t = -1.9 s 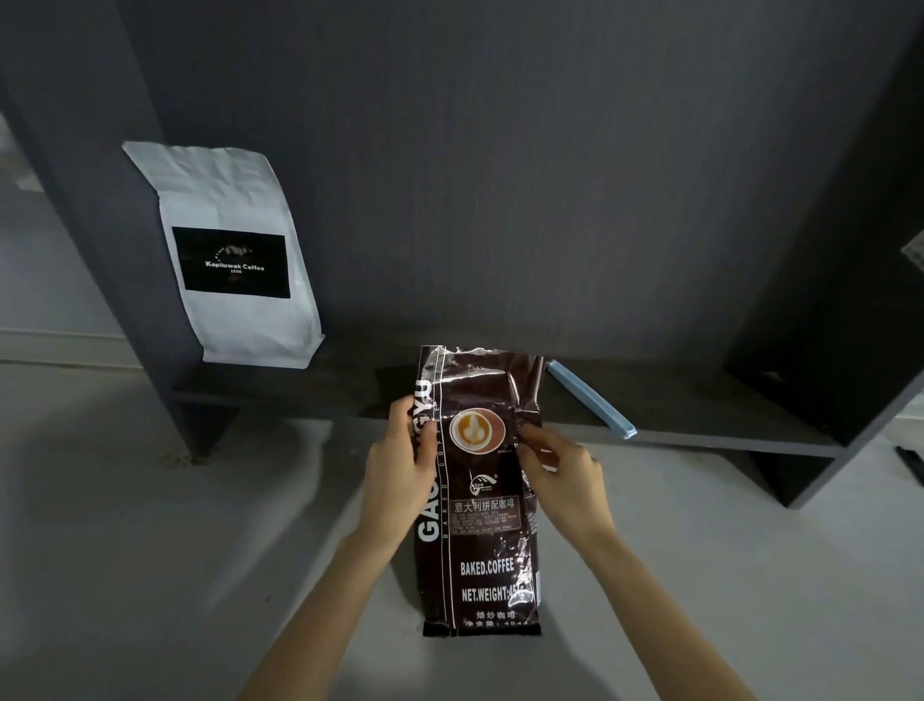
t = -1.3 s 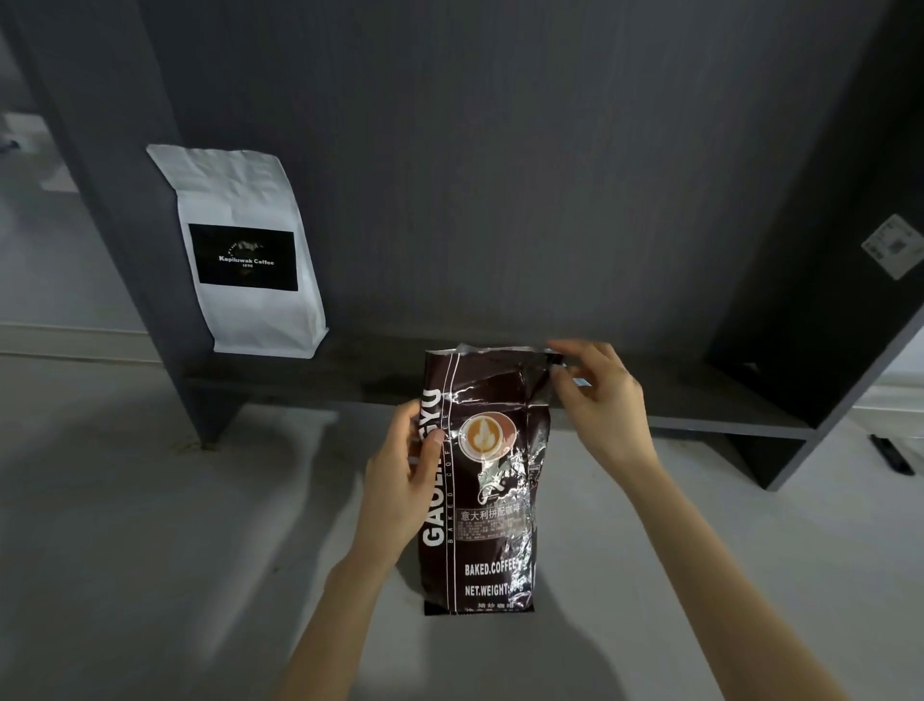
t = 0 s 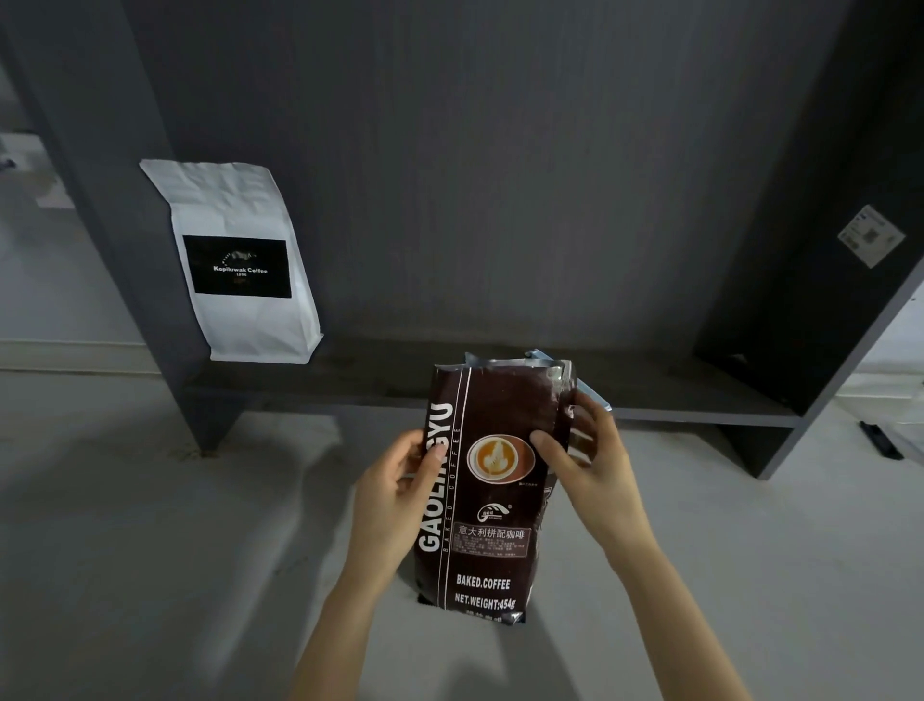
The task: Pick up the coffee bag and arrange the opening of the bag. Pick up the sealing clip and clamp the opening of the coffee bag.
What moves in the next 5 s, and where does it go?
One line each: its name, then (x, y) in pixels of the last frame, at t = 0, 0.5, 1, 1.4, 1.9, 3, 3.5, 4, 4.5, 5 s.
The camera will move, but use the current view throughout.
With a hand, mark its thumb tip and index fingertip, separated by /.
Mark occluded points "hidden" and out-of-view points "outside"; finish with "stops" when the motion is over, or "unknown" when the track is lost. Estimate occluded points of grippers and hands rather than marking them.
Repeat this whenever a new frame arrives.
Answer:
brown coffee bag: (489, 491) (493, 494) (492, 513) (488, 537) (488, 534) (496, 527) (493, 520) (493, 515) (492, 519) (498, 514)
light blue sealing clip: (572, 380) (572, 380) (572, 380) (572, 380) (572, 380) (572, 380) (572, 380) (567, 379) (567, 384) (570, 403)
left hand: (440, 448)/(451, 438) (440, 449)/(434, 410) (435, 451)/(446, 436) (422, 448)/(448, 444) (451, 482)/(449, 442) (456, 482)/(462, 471) (453, 478)/(460, 464) (454, 476)/(461, 460) (454, 480)/(461, 463) (466, 462)/(466, 427)
right hand: (531, 434)/(563, 387) (546, 447)/(537, 439) (550, 459)/(534, 450) (571, 471)/(532, 472) (531, 492)/(534, 448) (546, 488)/(541, 471) (560, 449)/(549, 439) (580, 398)/(596, 375) (592, 400)/(594, 383) (606, 428)/(596, 414)

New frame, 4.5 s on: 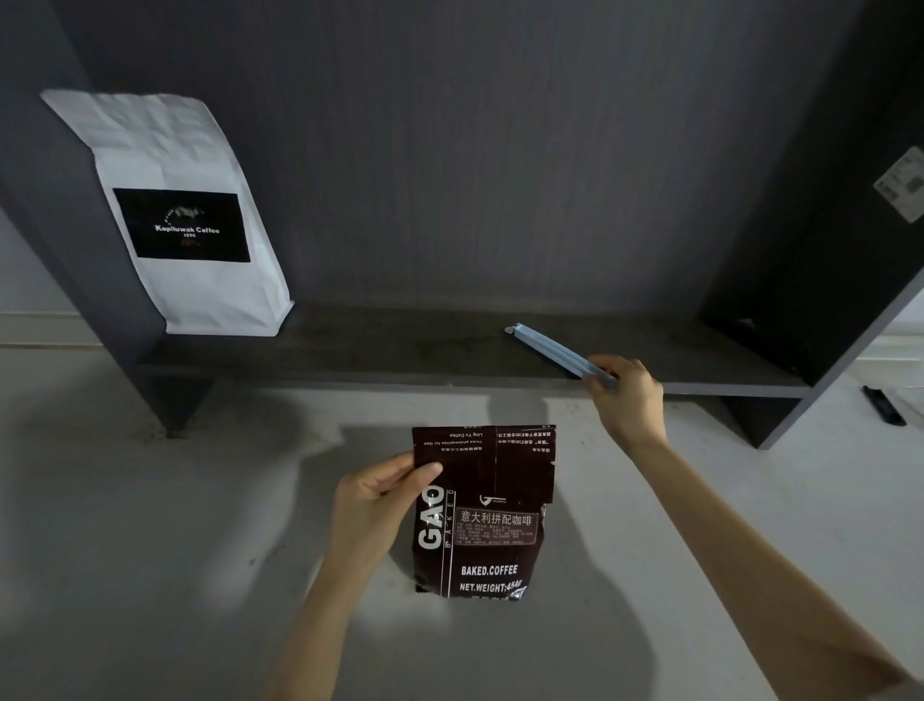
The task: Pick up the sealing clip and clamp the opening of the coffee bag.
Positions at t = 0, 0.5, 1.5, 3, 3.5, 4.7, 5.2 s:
brown coffee bag: (481, 512) (487, 509) (490, 532) (483, 521) (480, 518) (481, 525) (484, 526)
light blue sealing clip: (563, 356) (568, 384) (538, 464) (534, 465) (583, 417) (475, 454) (480, 456)
left hand: (439, 469)/(445, 452) (451, 451)/(451, 413) (447, 423)/(481, 424) (435, 423)/(459, 414) (453, 471)/(423, 403) (451, 495)/(445, 456) (451, 494)/(444, 452)
right hand: (590, 373)/(593, 355) (608, 411)/(597, 396) (567, 448)/(563, 424) (600, 496)/(582, 480) (639, 452)/(631, 433) (542, 457)/(537, 432) (544, 459)/(540, 436)

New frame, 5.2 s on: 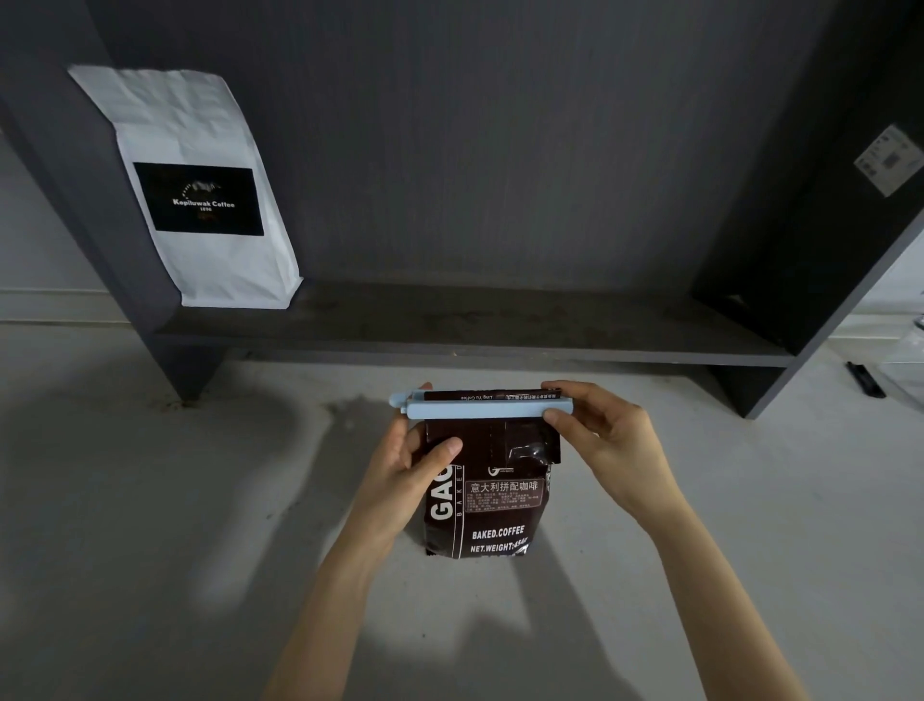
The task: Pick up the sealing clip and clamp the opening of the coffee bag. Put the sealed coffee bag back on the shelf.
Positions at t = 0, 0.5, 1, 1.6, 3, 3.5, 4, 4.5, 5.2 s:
brown coffee bag: (488, 474) (487, 473) (490, 475) (489, 475) (483, 461) (478, 457) (411, 367) (356, 230) (351, 235)
light blue sealing clip: (485, 406) (486, 407) (488, 407) (484, 409) (472, 383) (466, 376) (394, 278) (334, 138) (336, 159)
left hand: (457, 446)/(451, 406) (461, 447)/(436, 388) (434, 412)/(447, 394) (430, 411)/(436, 405) (457, 478)/(453, 441) (449, 465)/(453, 443) (373, 374)/(378, 351) (307, 228)/(308, 207) (302, 237)/(316, 245)
right hand: (543, 411)/(540, 387) (547, 414)/(538, 388) (548, 413)/(543, 389) (547, 414)/(545, 390) (526, 474)/(527, 437) (524, 471)/(512, 451) (462, 375)/(452, 356) (402, 234)/(399, 222) (385, 244)/(390, 237)

